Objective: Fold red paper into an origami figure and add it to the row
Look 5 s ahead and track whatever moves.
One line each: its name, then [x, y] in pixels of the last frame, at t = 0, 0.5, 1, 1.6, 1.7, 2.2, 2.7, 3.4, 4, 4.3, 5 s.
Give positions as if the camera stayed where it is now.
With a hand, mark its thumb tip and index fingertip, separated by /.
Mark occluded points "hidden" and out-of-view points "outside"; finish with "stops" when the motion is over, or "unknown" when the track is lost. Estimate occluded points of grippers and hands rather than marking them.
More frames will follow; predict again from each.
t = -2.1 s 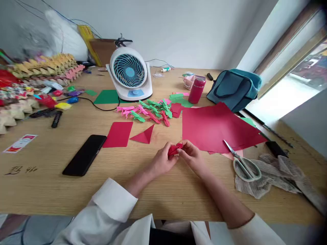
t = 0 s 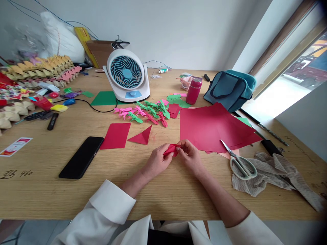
small red origami figure: [173, 150] [175, 148] [176, 149] [173, 149] [173, 150] [175, 152] [173, 155] [170, 159] [171, 158] stops
left hand: [170, 153]/[173, 152] [170, 154]/[174, 152] [173, 152]/[175, 151] [172, 154]/[175, 150] [171, 153]/[175, 152] [171, 156]/[176, 156] [168, 143]/[178, 149] [176, 151]/[182, 154] [177, 152]/[181, 154] stops

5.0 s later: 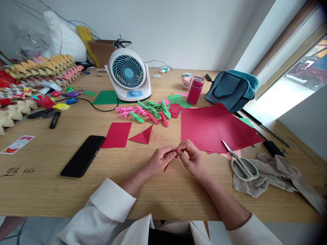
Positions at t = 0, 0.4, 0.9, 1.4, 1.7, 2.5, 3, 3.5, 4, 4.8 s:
left hand: [178, 153]/[180, 155] [178, 153]/[180, 156] [176, 151]/[178, 154] [176, 152]/[178, 153] [176, 150]/[178, 145] [173, 152]/[178, 151] [173, 152]/[177, 153] [176, 151]/[176, 143] [176, 151]/[178, 148] [175, 152]/[174, 151]
right hand: [178, 150]/[177, 153] [178, 150]/[177, 154] [178, 151]/[175, 153] [178, 150]/[176, 153] [182, 147]/[180, 150] [175, 152]/[175, 152] [176, 151]/[175, 154] [181, 149]/[179, 151] [178, 150]/[177, 151] [173, 156]/[171, 154]

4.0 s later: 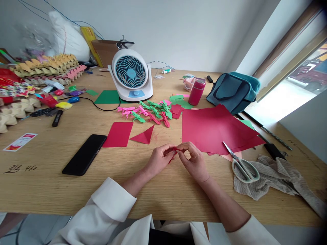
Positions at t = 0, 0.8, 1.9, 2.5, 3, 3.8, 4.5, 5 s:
left hand: [177, 151]/[179, 149] [176, 152]/[175, 152] [173, 148]/[176, 151] [174, 151]/[176, 150] [173, 150]/[175, 151] [172, 149]/[171, 151] [173, 149]/[171, 152] [175, 151]/[172, 154]
right hand: [179, 151]/[178, 151] [174, 157]/[172, 155] [177, 153]/[178, 151] [178, 152]/[178, 151] [178, 151]/[178, 152] [179, 149]/[180, 150] [180, 149]/[180, 151] [178, 150]/[179, 153]

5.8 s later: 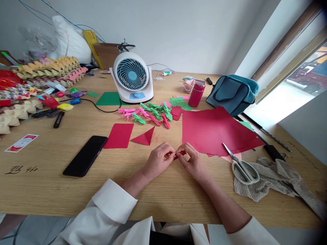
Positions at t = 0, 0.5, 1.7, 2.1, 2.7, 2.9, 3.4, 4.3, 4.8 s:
small red origami figure: [176, 156] [176, 154] [179, 151] [179, 147] [179, 146] [177, 148] [176, 150] [173, 152] [173, 150]
left hand: [171, 153]/[174, 156] [172, 151]/[174, 155] [172, 151]/[172, 154] [172, 149]/[169, 153] [178, 154]/[175, 154] [175, 150]/[174, 151] [175, 150]/[171, 155] [173, 147]/[169, 152] [168, 142]/[170, 150]
right hand: [178, 153]/[178, 156] [178, 152]/[177, 155] [182, 148]/[182, 151] [182, 147]/[182, 142] [178, 151]/[178, 154] [177, 152]/[179, 156] [174, 154]/[179, 159] [172, 158]/[177, 163] unknown

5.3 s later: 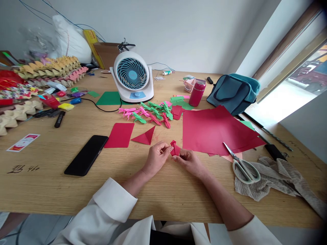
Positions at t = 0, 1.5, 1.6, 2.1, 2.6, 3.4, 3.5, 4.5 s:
small red origami figure: [175, 149] [172, 157] [172, 157] [175, 149] [175, 149] [174, 147] stops
right hand: [172, 157]/[182, 162] [174, 153]/[180, 162] [174, 154]/[180, 163] [172, 157]/[174, 163] [171, 159]/[175, 164] [171, 158]/[175, 165] [172, 158]/[176, 164] [174, 153]/[175, 160]

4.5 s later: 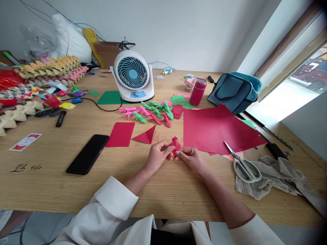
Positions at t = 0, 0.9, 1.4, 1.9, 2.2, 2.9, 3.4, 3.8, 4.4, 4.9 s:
right hand: [175, 152]/[176, 159] [173, 155]/[178, 162] [173, 155]/[178, 163] [172, 158]/[178, 164] [171, 158]/[177, 164] [171, 160]/[178, 166] [172, 159]/[178, 165] [172, 156]/[179, 163] stops

